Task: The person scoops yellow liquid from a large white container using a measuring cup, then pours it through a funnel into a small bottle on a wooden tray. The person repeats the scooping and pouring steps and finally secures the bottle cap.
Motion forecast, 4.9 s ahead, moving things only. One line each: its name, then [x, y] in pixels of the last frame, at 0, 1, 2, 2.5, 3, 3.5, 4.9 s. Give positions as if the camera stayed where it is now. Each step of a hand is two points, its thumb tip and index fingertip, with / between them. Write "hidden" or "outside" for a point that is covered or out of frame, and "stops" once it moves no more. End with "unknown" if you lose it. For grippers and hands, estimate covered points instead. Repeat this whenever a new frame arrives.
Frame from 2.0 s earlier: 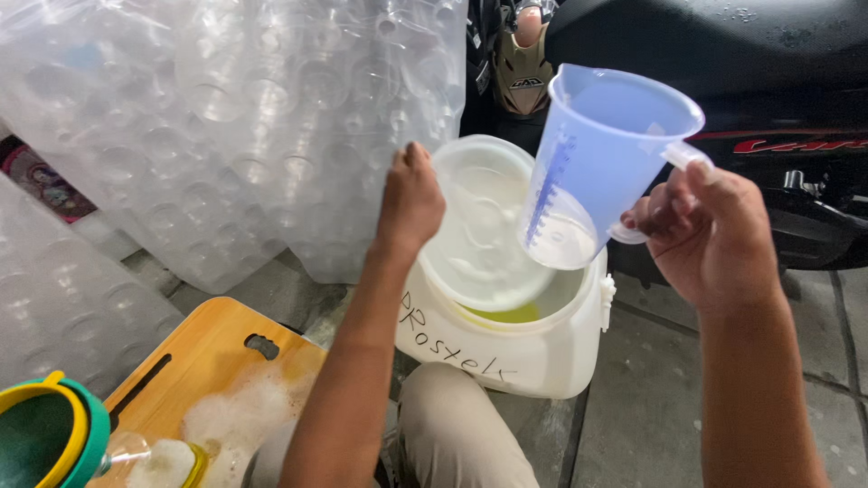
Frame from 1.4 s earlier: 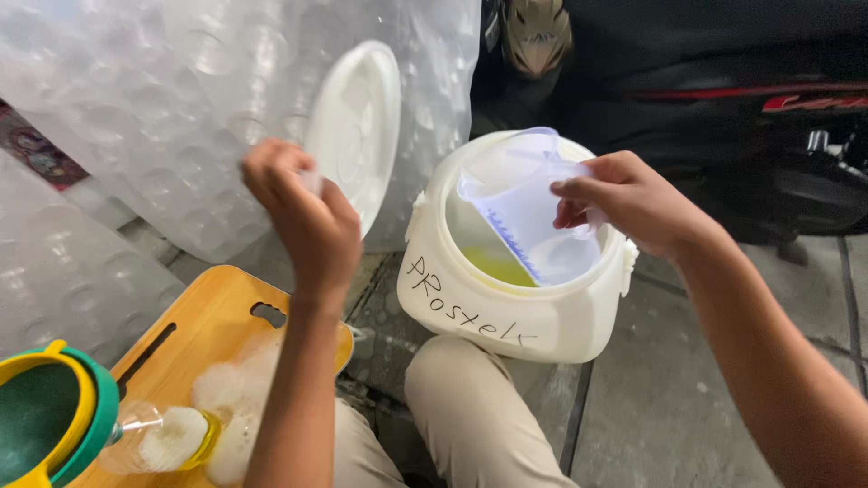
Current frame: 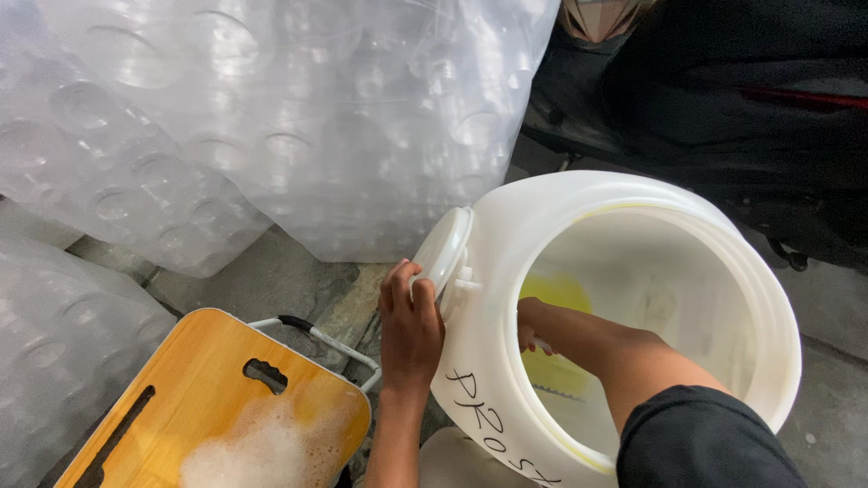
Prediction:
translucent blue measuring cup: [556, 350] [533, 346] [533, 315] [569, 343] [608, 345] [828, 355] [774, 303]
round white container lid: [439, 255] [450, 258] [443, 281] [449, 303] [455, 359] [446, 441] [675, 376]
large white plastic container: [610, 339] [611, 343] [575, 318] [542, 286] stops
left hand: [423, 292]/[429, 296] [429, 298]/[436, 302] [418, 304]/[424, 305] [410, 315]/[421, 314] [404, 342]/[408, 343] [317, 330]/[290, 332] [535, 323]/[498, 261]
right hand: [525, 352]/[535, 352] [499, 330]/[502, 332] [522, 285]/[548, 308] [563, 302]/[597, 335] [627, 306]/[657, 339] outside [804, 328]/[864, 364]

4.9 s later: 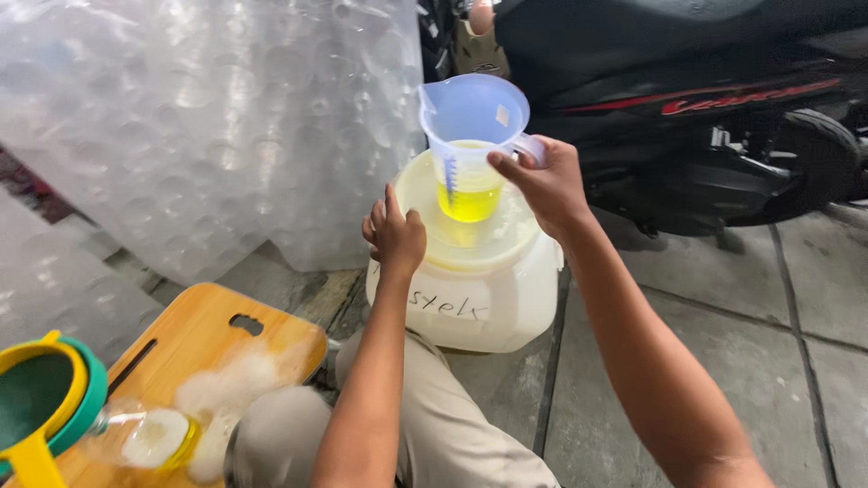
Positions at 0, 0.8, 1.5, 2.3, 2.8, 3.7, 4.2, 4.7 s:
translucent blue measuring cup: [471, 146] [209, 247] [82, 303] [101, 309] [100, 309] [90, 316] stops
round white container lid: [465, 210] [459, 253] [459, 253] hidden hidden hidden hidden hidden
left hand: [411, 215]/[392, 189] [72, 405]/[38, 399] outside [41, 481]/outside [33, 485]/outside outside outside outside
right hand: [487, 157]/[514, 169] [251, 169]/[290, 191] [34, 218]/[107, 226] [21, 256]/[79, 263] [13, 262]/[54, 267] [0, 273]/[38, 273] stops

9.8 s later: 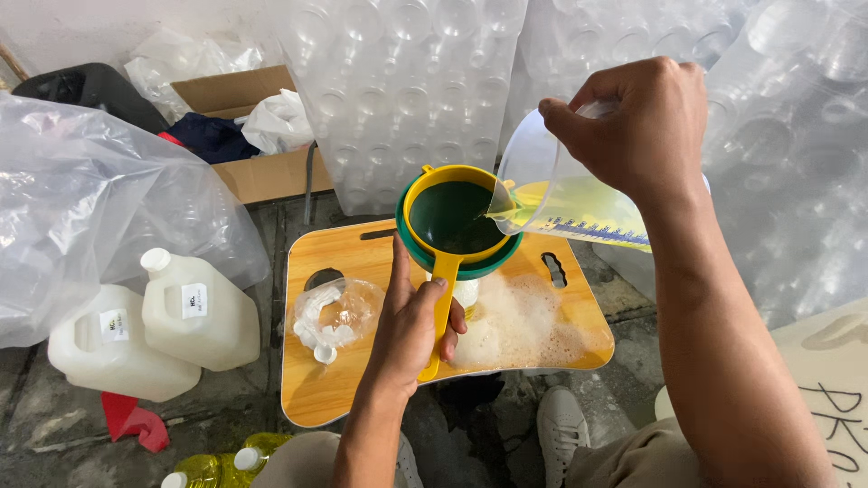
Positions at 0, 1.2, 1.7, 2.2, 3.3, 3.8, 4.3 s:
right hand: [554, 103]/[574, 121] [558, 102]/[569, 118] [549, 103]/[564, 113] [548, 107]/[559, 115] [538, 108]/[550, 111] [528, 105]/[549, 111] [522, 104]/[540, 110]

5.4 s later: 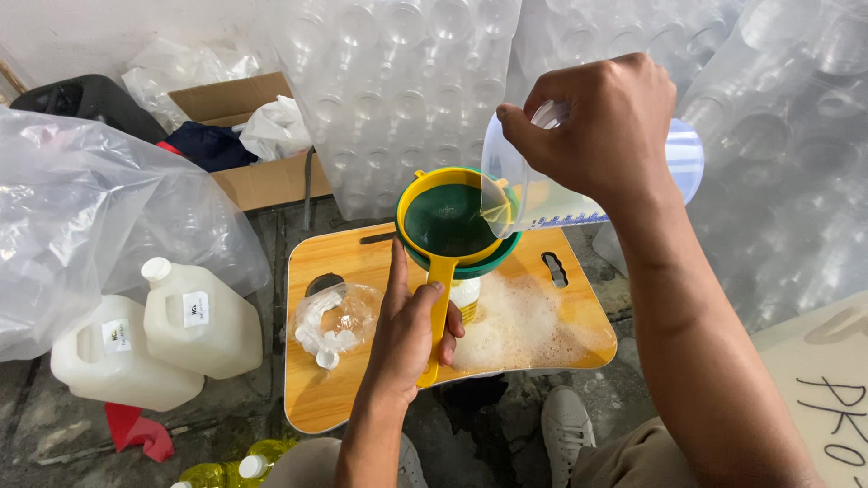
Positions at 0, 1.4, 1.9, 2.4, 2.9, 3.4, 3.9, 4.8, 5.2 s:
translucent blue measuring cup: [583, 171] [574, 164] [573, 163] [568, 158] [569, 165] [561, 172] [574, 186] [672, 229] outside
left hand: [436, 287]/[396, 235] [437, 287]/[406, 229] [438, 288]/[406, 230] [437, 288]/[405, 228] [436, 288]/[401, 231] [438, 286]/[411, 226] [442, 285]/[405, 230] [371, 272]/[329, 234] [702, 389]/[696, 373]
right hand: [512, 105]/[529, 112] [485, 116]/[501, 124] [484, 120]/[497, 124] [473, 128]/[495, 136] [477, 131]/[507, 132] [539, 94]/[623, 119] [552, 95]/[638, 129] [757, 217]/[722, 258] outside

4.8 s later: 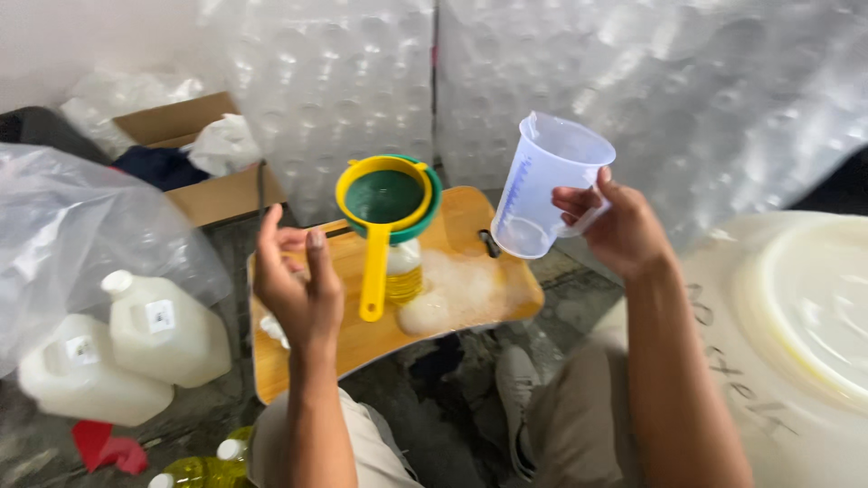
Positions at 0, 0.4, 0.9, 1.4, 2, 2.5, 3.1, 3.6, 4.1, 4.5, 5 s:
translucent blue measuring cup: [549, 186] [829, 177] outside outside outside [829, 298] [749, 365] [706, 393] [679, 403] [670, 398] [678, 366]
round white container lid: [827, 309] [827, 309] [815, 310] [794, 321] [797, 148] [707, 177] [703, 222] [690, 247] stops
large white plastic container: [766, 359] [766, 359] [766, 359] [766, 359] [766, 359] [766, 359] [780, 363] [789, 383] [795, 382] [799, 388] [806, 391]
left hand: [312, 235]/[276, 210] [572, 295]/[569, 286] [767, 263]/[737, 240] [741, 242]/[740, 232] [741, 126]/[744, 105] [672, 194]/[678, 192] [693, 226]/[692, 227] [687, 243]/[685, 243] [693, 238]/[691, 240] [693, 243]/[693, 241] [683, 241]/[692, 241]
right hand: [602, 169]/[585, 202] outside/[843, 254] outside outside outside outside [735, 337]/[746, 341] [674, 328]/[684, 334] [650, 361]/[661, 370] [639, 367]/[649, 381] [685, 352]/[692, 360]

